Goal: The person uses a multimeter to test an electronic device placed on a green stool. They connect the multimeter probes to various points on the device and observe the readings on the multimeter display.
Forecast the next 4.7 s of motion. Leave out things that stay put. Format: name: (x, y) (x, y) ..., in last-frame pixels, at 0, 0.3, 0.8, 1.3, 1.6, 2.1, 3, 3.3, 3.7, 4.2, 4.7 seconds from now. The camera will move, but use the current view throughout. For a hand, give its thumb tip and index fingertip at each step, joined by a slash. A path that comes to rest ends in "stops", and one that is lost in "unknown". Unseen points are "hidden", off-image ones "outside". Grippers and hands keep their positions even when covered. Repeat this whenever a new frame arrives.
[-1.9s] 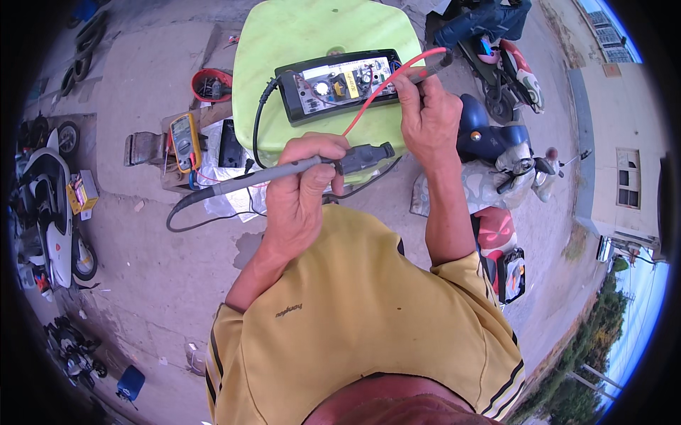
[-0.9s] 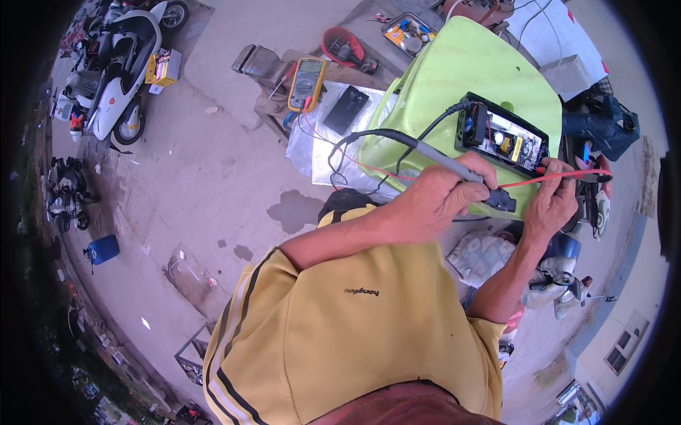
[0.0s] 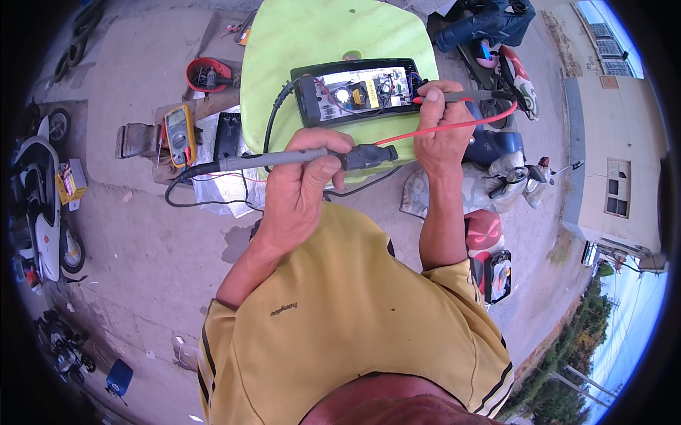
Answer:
grey multimeter probe with black lead and black charger plug: (285, 158) (281, 157) (309, 148) (295, 151) (297, 153) (288, 176) (254, 216) (250, 218) (189, 227) (132, 210) (254, 174)
multimeter probe with red tip and red lead: (460, 97) (445, 93) (463, 86) (465, 83) (465, 83) (465, 83) (458, 76) (460, 76) (464, 79) (462, 79) (466, 83)
left hand: (330, 157)/(340, 146) (333, 155)/(344, 144) (355, 161)/(361, 154) (342, 165)/(350, 154) (346, 166)/(351, 156) (327, 195)/(339, 189) (278, 234)/(284, 241) (267, 232)/(287, 240) (208, 235)/(234, 235) (139, 196)/(156, 176) (240, 142)/(232, 139)
right hand: (429, 89)/(425, 91) (413, 88)/(417, 89) (431, 84)/(433, 83) (431, 83)/(434, 82) (432, 84)/(434, 82) (432, 83)/(435, 82) (431, 76)/(433, 70) (431, 77)/(433, 71) (433, 79)/(432, 75) (431, 80)/(432, 74) (435, 82)/(437, 83)

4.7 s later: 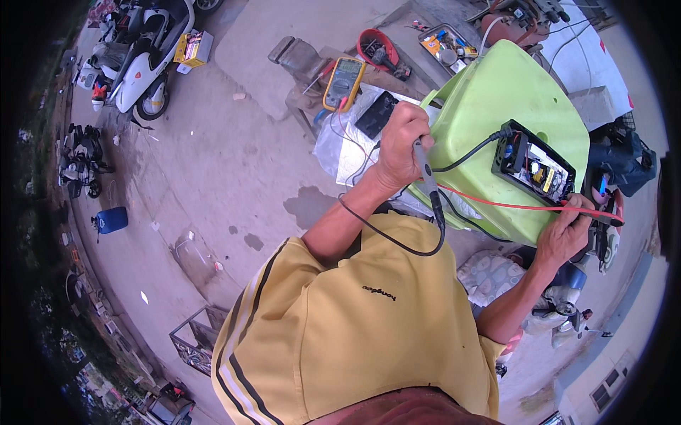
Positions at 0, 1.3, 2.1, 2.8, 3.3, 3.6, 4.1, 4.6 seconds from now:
grey multimeter probe with black lead and black charger plug: (424, 168) (344, 191) (305, 145) (389, 74) (394, 75) (350, 74) (429, 245) (350, 201)
left hand: (431, 134)/(425, 127) (349, 203)/(346, 218) (329, 137)/(348, 132) (414, 67)/(414, 67) (422, 72)/(424, 76) (356, 71)/(370, 88) (387, 291)/(367, 323) (344, 246)/(336, 295)

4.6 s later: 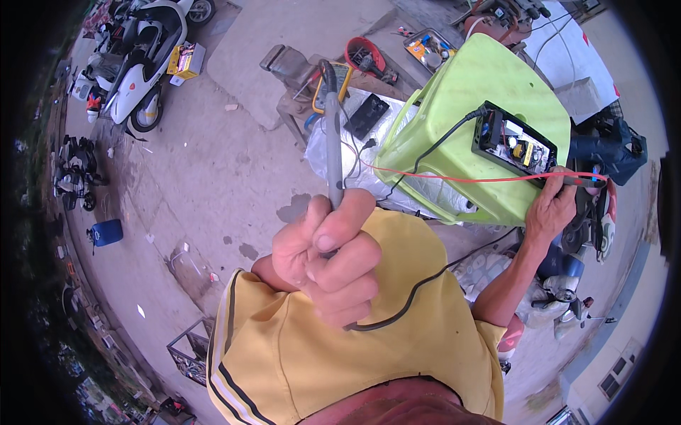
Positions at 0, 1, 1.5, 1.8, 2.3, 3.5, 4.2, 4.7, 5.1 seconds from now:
grey multimeter probe with black lead and black charger plug: (334, 165) (342, 183) (328, 182) (330, 180) (340, 182) (378, 193) (383, 187) (364, 186) (374, 184)
left hand: (330, 207)/(324, 257) (340, 194)/(336, 198) (335, 183)/(336, 199) (337, 182)/(339, 199) (336, 181)/(334, 181) (369, 223)/(363, 249) (371, 219)/(367, 241) (369, 219)/(369, 241) (366, 206)/(362, 232)

